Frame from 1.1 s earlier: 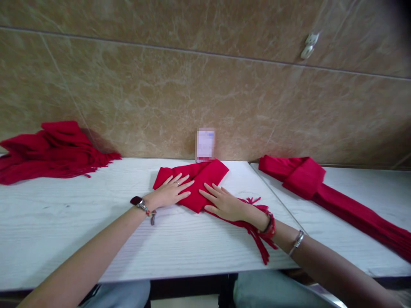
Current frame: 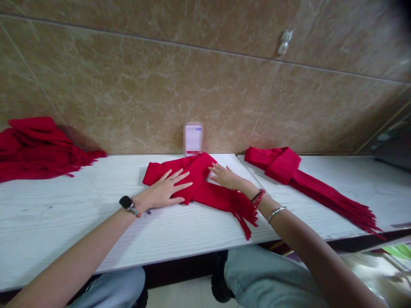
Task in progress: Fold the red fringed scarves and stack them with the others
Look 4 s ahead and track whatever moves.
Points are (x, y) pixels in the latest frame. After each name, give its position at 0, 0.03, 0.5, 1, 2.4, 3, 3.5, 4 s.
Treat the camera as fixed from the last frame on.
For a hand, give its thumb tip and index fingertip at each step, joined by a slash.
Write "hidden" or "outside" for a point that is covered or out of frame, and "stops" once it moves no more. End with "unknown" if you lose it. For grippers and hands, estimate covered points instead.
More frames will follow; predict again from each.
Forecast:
left hand: (185, 200)/(194, 185) (187, 202)/(195, 186) (190, 207)/(200, 196) (154, 168)/(150, 158) (194, 208)/(203, 191) (199, 204)/(212, 204) (184, 189)/(189, 175) (169, 176)/(170, 170)
right hand: (209, 177)/(205, 168) (209, 175)/(205, 165) (211, 166)/(206, 161) (213, 159)/(216, 156) (233, 211)/(222, 203) (205, 178)/(199, 176) (209, 162)/(208, 156) (213, 157)/(211, 156)

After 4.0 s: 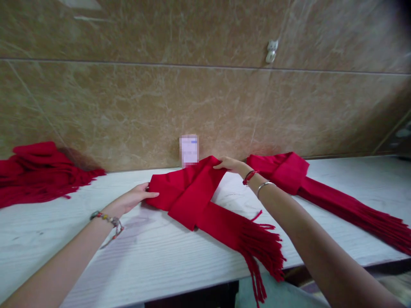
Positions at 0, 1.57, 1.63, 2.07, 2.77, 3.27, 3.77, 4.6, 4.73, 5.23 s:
folded red fringed scarf: (196, 198) (297, 162) (296, 163) (292, 167) (298, 162) (308, 156) (315, 165) (310, 164) (308, 163) (305, 165)
left hand: (163, 194)/(165, 186) (257, 158)/(255, 157) (257, 159)/(255, 158) (255, 158)/(250, 151) (278, 171)/(283, 158) (307, 176)/(311, 175) (295, 168)/(309, 164) (284, 163)/(295, 158) (280, 164)/(291, 158) (276, 176)/(287, 166)

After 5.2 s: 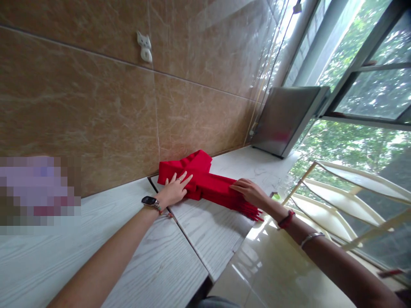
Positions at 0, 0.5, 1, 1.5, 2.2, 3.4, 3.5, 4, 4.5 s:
folded red fringed scarf: (199, 177) (198, 176) (198, 176) (193, 168) (189, 179) (188, 176) (188, 176) (188, 176) (191, 182)
left hand: (184, 190)/(192, 177) (197, 187)/(193, 177) (187, 180)/(189, 169) (164, 174)/(161, 163) (169, 177)/(166, 172) (174, 189)/(178, 178) (180, 185)/(184, 176) (185, 180)/(188, 176) (174, 173)/(174, 169)

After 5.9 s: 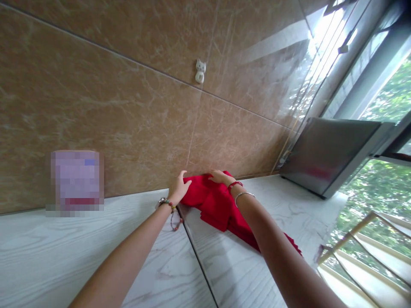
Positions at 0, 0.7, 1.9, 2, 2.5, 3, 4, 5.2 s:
left hand: (189, 180)/(187, 172) (197, 192)/(202, 186) (207, 209)/(218, 200) (208, 215)/(219, 205) (206, 211)/(213, 194) (54, 283)/(84, 250) outside unknown

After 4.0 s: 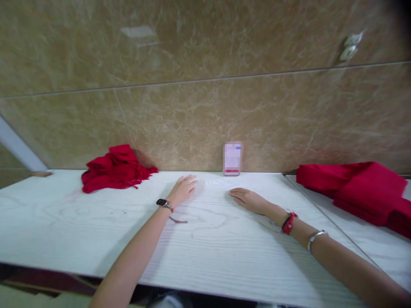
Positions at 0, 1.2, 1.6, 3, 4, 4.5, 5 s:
loose red fringed scarf: (121, 164) (121, 164) (116, 168) hidden (187, 185) (253, 199) (242, 207)
left hand: (194, 189)/(199, 184) (111, 177)/(94, 173) (106, 175)/(88, 170) (142, 177)/(138, 165) (138, 184)/(138, 171) (177, 188)/(181, 177) (190, 190)/(193, 179)
right hand: (234, 199)/(227, 196) (150, 174)/(146, 168) (128, 168)/(132, 155) unknown

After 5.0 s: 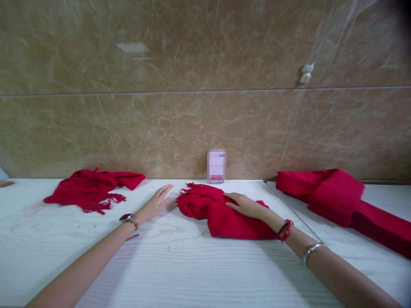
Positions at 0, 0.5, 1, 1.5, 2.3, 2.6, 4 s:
loose red fringed scarf: (223, 214) (224, 211) (209, 202) (195, 199) (198, 196) (196, 193) (188, 195)
left hand: (173, 198)/(176, 187) (186, 195)/(189, 185) (155, 183)/(159, 178) (173, 196)/(175, 185) (185, 199)/(189, 198) (199, 213)/(210, 207) (217, 206)/(219, 202)
right hand: (226, 202)/(222, 195) (232, 194)/(228, 197) (264, 176)/(263, 177) (233, 199)/(228, 190) (239, 191)/(234, 185) (235, 193)/(231, 192) (228, 198)/(228, 203)

